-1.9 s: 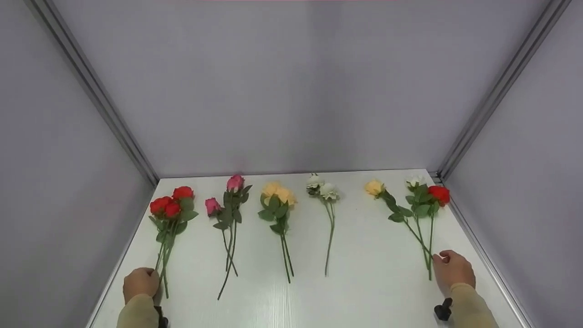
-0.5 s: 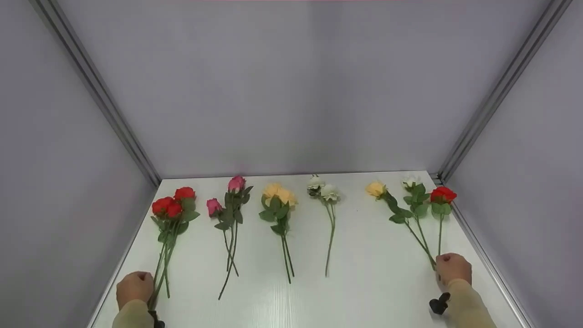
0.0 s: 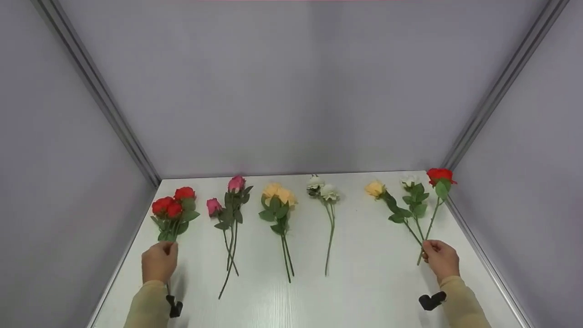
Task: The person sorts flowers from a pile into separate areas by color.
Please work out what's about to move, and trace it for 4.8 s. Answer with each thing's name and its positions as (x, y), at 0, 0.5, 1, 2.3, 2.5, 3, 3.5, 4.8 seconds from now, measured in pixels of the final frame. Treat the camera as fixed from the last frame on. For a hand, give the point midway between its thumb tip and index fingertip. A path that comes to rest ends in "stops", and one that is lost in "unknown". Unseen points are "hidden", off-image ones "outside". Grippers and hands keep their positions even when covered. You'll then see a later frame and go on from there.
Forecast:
red rose: (437, 205) (401, 198) (355, 198) (281, 203) (263, 200) (200, 197) (179, 209) (168, 224)
left hand: (175, 245) (237, 234) (293, 243) (272, 240) (248, 238) (193, 234) (171, 241) (159, 257)
right hand: (423, 243) (385, 238) (342, 246) (344, 262) (361, 259) (383, 253) (403, 246) (419, 254)

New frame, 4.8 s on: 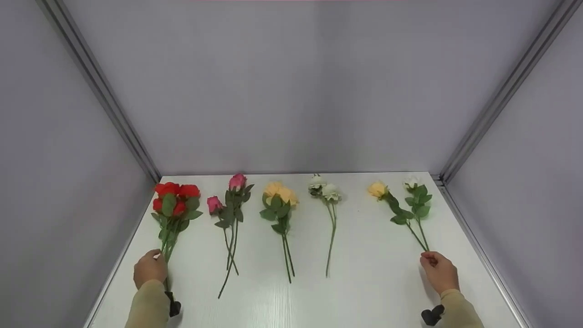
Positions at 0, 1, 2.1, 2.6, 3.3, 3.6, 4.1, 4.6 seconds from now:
white rose: (418, 214) (418, 214) (422, 201) (347, 194) (329, 196) (325, 203) stops
left hand: (158, 255) (173, 240) (247, 248) (331, 263) stops
right hand: (421, 257) (430, 256) (418, 245) (349, 244) (328, 245) (328, 250) stops

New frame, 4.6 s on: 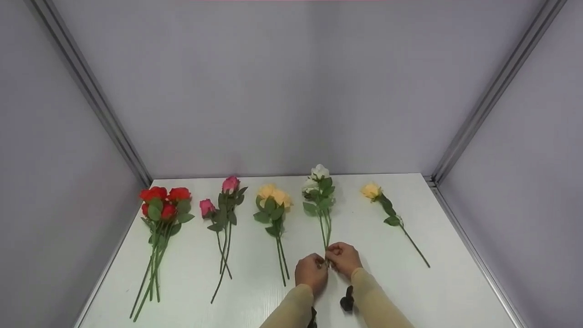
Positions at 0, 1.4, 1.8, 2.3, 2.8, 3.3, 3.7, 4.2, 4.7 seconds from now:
yellow rose: (396, 218) (396, 218) (396, 218) (395, 218) (384, 189) (291, 190) (270, 198) (275, 205) hidden
left hand: (323, 264) (282, 259) (266, 260) (264, 263) (270, 253) (294, 240) (284, 238) (280, 239) unknown
right hand: (326, 252) (412, 242) (418, 253) (418, 254) (384, 233) (307, 241) (283, 247) (283, 253) unknown

